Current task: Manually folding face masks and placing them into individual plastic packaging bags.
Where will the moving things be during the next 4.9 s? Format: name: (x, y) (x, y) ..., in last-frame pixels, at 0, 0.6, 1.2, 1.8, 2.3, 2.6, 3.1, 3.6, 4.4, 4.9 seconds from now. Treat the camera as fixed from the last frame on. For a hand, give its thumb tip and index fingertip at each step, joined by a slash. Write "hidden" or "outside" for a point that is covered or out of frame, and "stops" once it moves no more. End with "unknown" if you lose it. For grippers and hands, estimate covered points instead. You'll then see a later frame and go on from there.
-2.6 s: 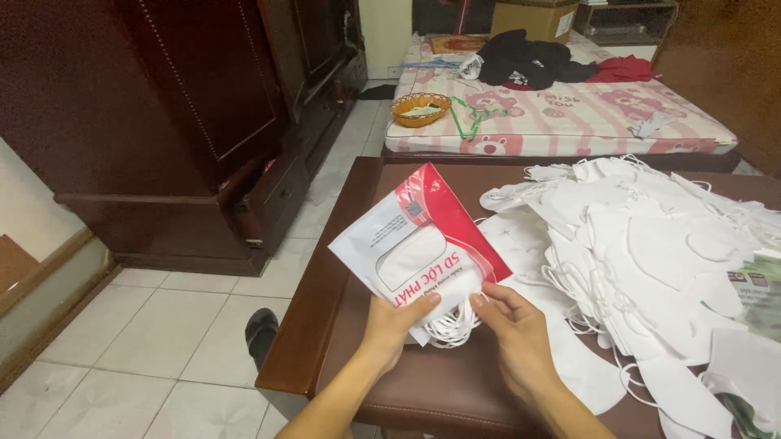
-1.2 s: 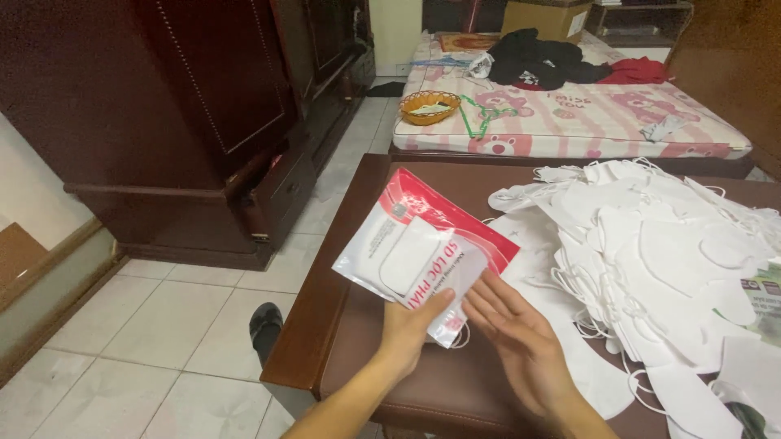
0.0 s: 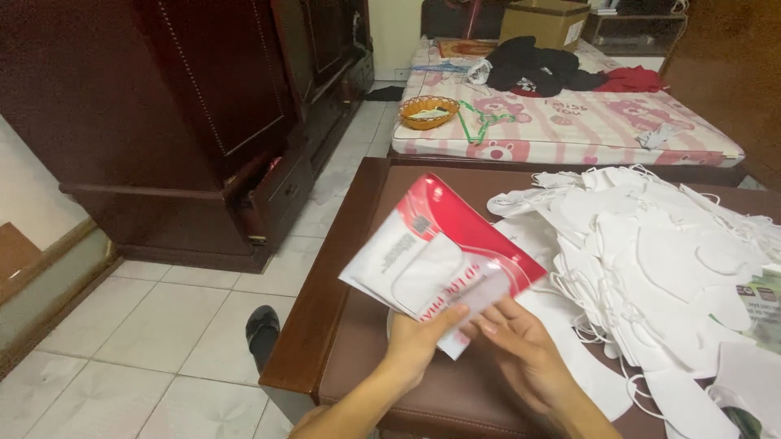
red and white plastic mask bag: (439, 262) (442, 268) (432, 264) (483, 282) (458, 326) (458, 320) (474, 336) (472, 338) (470, 353) (470, 343)
left hand: (466, 307)/(449, 275) (464, 311)/(448, 278) (456, 307)/(439, 275) (418, 283)/(391, 258) (450, 318)/(448, 300) (429, 302)/(431, 303) (437, 309)/(434, 307) (450, 329)/(443, 287) (459, 317)/(471, 281) (458, 324)/(471, 292)
right hand: (481, 326)/(463, 287) (497, 310)/(484, 277) (483, 313)/(486, 306) (535, 294)/(564, 285) (465, 340)/(469, 300) (485, 323)/(495, 304) (514, 306)/(510, 314) (510, 304)/(499, 304) (474, 325)/(468, 320) (473, 328)/(462, 319)

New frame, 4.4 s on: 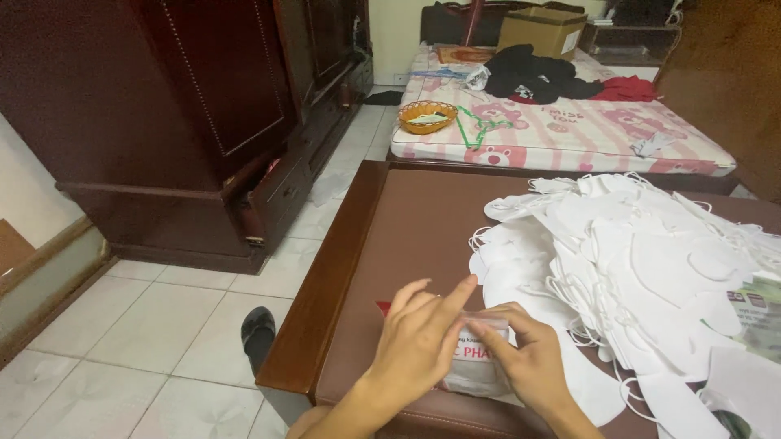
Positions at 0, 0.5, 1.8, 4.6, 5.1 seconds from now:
red and white plastic mask bag: (470, 354) (469, 344) (447, 338) (400, 181) (400, 181)
left hand: (459, 318)/(472, 282) (458, 325)/(472, 293) (415, 320)/(405, 264) unknown
right hand: (474, 326)/(467, 322) (473, 329)/(462, 321) (471, 331)/(467, 325) (471, 247)/(474, 205) (684, 307)/(704, 287)

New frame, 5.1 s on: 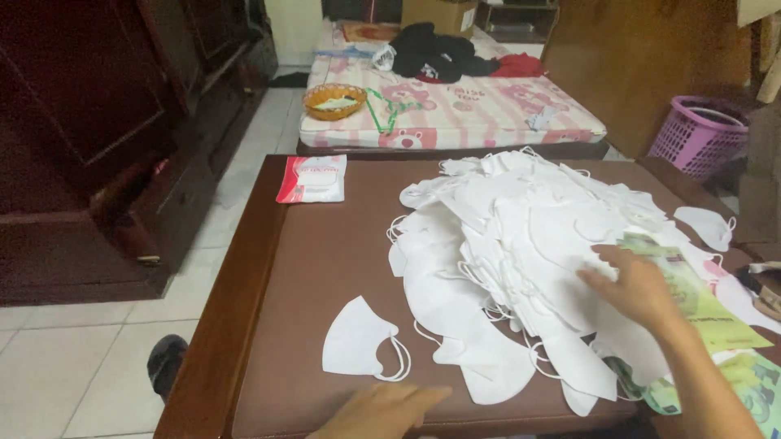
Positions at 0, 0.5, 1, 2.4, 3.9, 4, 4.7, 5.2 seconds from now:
stack of white face masks: hidden (577, 201) (404, 288) (345, 281) (305, 272) (304, 271) (324, 283) (342, 288)
white face mask: hidden hidden hidden hidden (435, 297) (435, 297) (428, 290) (395, 321)
left hand: outside/(448, 394) (426, 340)/(432, 314) (394, 282)/(394, 290) (325, 277)/(340, 275) (278, 268)/(288, 268) (279, 269)/(285, 268) (306, 278)/(311, 285) (349, 297)/(349, 299)
right hand: (581, 272)/(595, 251) (589, 204)/(591, 207) (416, 292)/(419, 272) (458, 290)/(467, 277) (458, 317)/(463, 303) (440, 327)/(453, 301) (454, 305)/(442, 270) (411, 311)/(417, 299)

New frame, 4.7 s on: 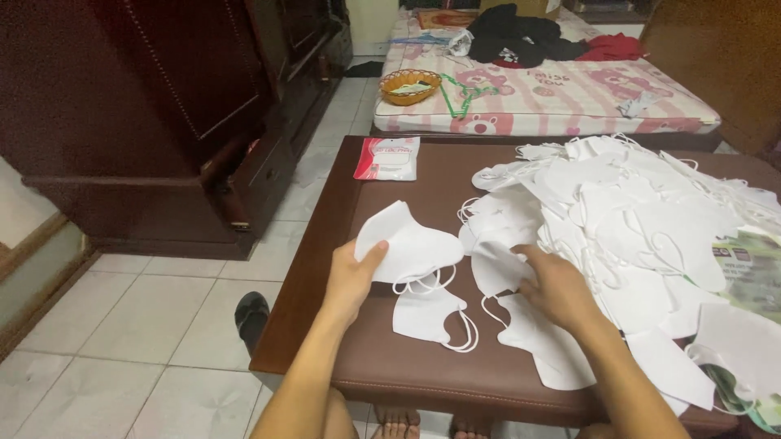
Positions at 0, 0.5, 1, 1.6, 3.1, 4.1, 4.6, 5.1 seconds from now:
stack of white face masks: (406, 245) (422, 252) (456, 287) (455, 290) (399, 242) (406, 245) (416, 248) (429, 246)
white face mask: (500, 268) (472, 287) hidden hidden hidden hidden hidden hidden
white face mask: hidden hidden hidden hidden hidden (624, 285) (494, 302) (454, 244)
left hand: (392, 239)/(394, 246) (429, 260)/(428, 264) (451, 280)/(454, 282) (439, 280)/(445, 286) (377, 234)/(383, 236) (382, 245)/(395, 243) (401, 248)/(408, 246) (404, 246)/(421, 241)
right hand: (526, 286)/(516, 251) (488, 280)/(495, 270) (469, 283)/(479, 276) (490, 263)/(487, 258) (564, 286)/(571, 269) (648, 275)/(669, 301) (538, 292)/(546, 296) (461, 277)/(471, 295)

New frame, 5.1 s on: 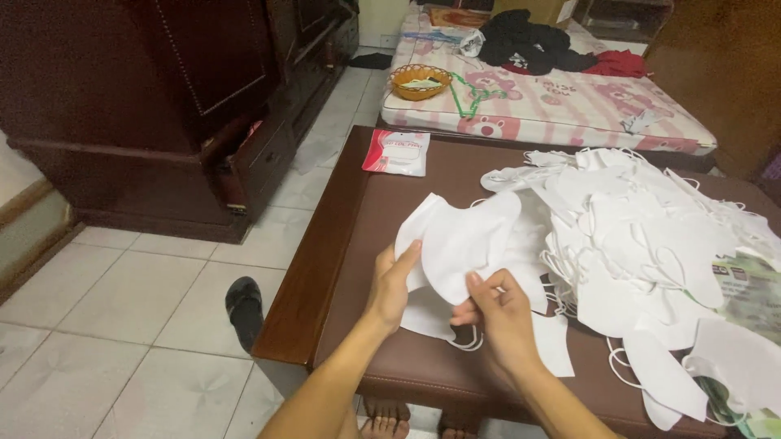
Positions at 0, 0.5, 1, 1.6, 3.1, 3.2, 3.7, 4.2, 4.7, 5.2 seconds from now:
stack of white face masks: (442, 244) (436, 245) (431, 245) (431, 245) (455, 297) (457, 293) (435, 262) (458, 279) (424, 250) (424, 250)
white face mask: (616, 299) (616, 299) (630, 283) (585, 296) (492, 315) (490, 313) (494, 270) (484, 279) hidden hidden
white face mask: hidden hidden hidden hidden hidden hidden (605, 364) (605, 364) (605, 364) (632, 356)
left hand: (418, 242)/(434, 238) (416, 248)/(416, 238) (412, 249)/(419, 236) (411, 247)/(417, 233) (457, 270)/(462, 274) (468, 283)/(465, 275) (430, 247)/(433, 255) (467, 282)/(452, 262) (406, 250)/(409, 241) (404, 249)/(409, 239)
right hand: (472, 277)/(479, 296) (464, 314)/(466, 321) (649, 298)/(652, 321) (628, 323)/(620, 285) (473, 298)/(459, 262) (463, 295)/(462, 260) (511, 270)/(513, 268) (476, 280)/(483, 268) (592, 411)/(565, 348) (649, 365)/(639, 344)

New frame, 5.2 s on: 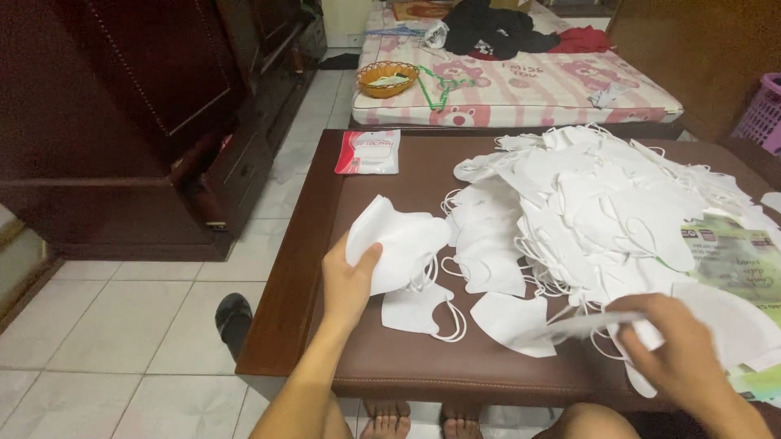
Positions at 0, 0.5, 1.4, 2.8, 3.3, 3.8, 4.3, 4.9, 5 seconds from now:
stack of white face masks: (395, 245) (420, 262) (427, 282) (355, 231) (360, 229) (356, 235) (402, 264) (420, 273) (403, 281)
white face mask: (586, 324) (498, 345) (437, 281) hidden hidden hidden hidden hidden hidden
white face mask: (510, 322) (510, 322) (510, 322) (489, 311) (439, 280) (446, 271) (488, 257) hidden hidden
white face mask: hidden hidden hidden hidden hidden hidden (547, 236) (496, 222) (430, 252)
left hand: (375, 247)/(380, 236) (399, 260)/(404, 239) (418, 271)/(421, 261) (327, 238)/(324, 227) (332, 233)/(332, 227) (329, 239)/(326, 232) (386, 255)/(384, 245) (403, 264)/(400, 252) (404, 265)/(403, 251)
right hand: (625, 329)/(614, 310) (542, 322)/(528, 340) (436, 284)/(444, 269) (505, 319)/(505, 313) (458, 286)/(456, 267) (439, 291)/(423, 278) (557, 234)/(561, 229) (546, 242)/(532, 218) (456, 273)/(442, 256)

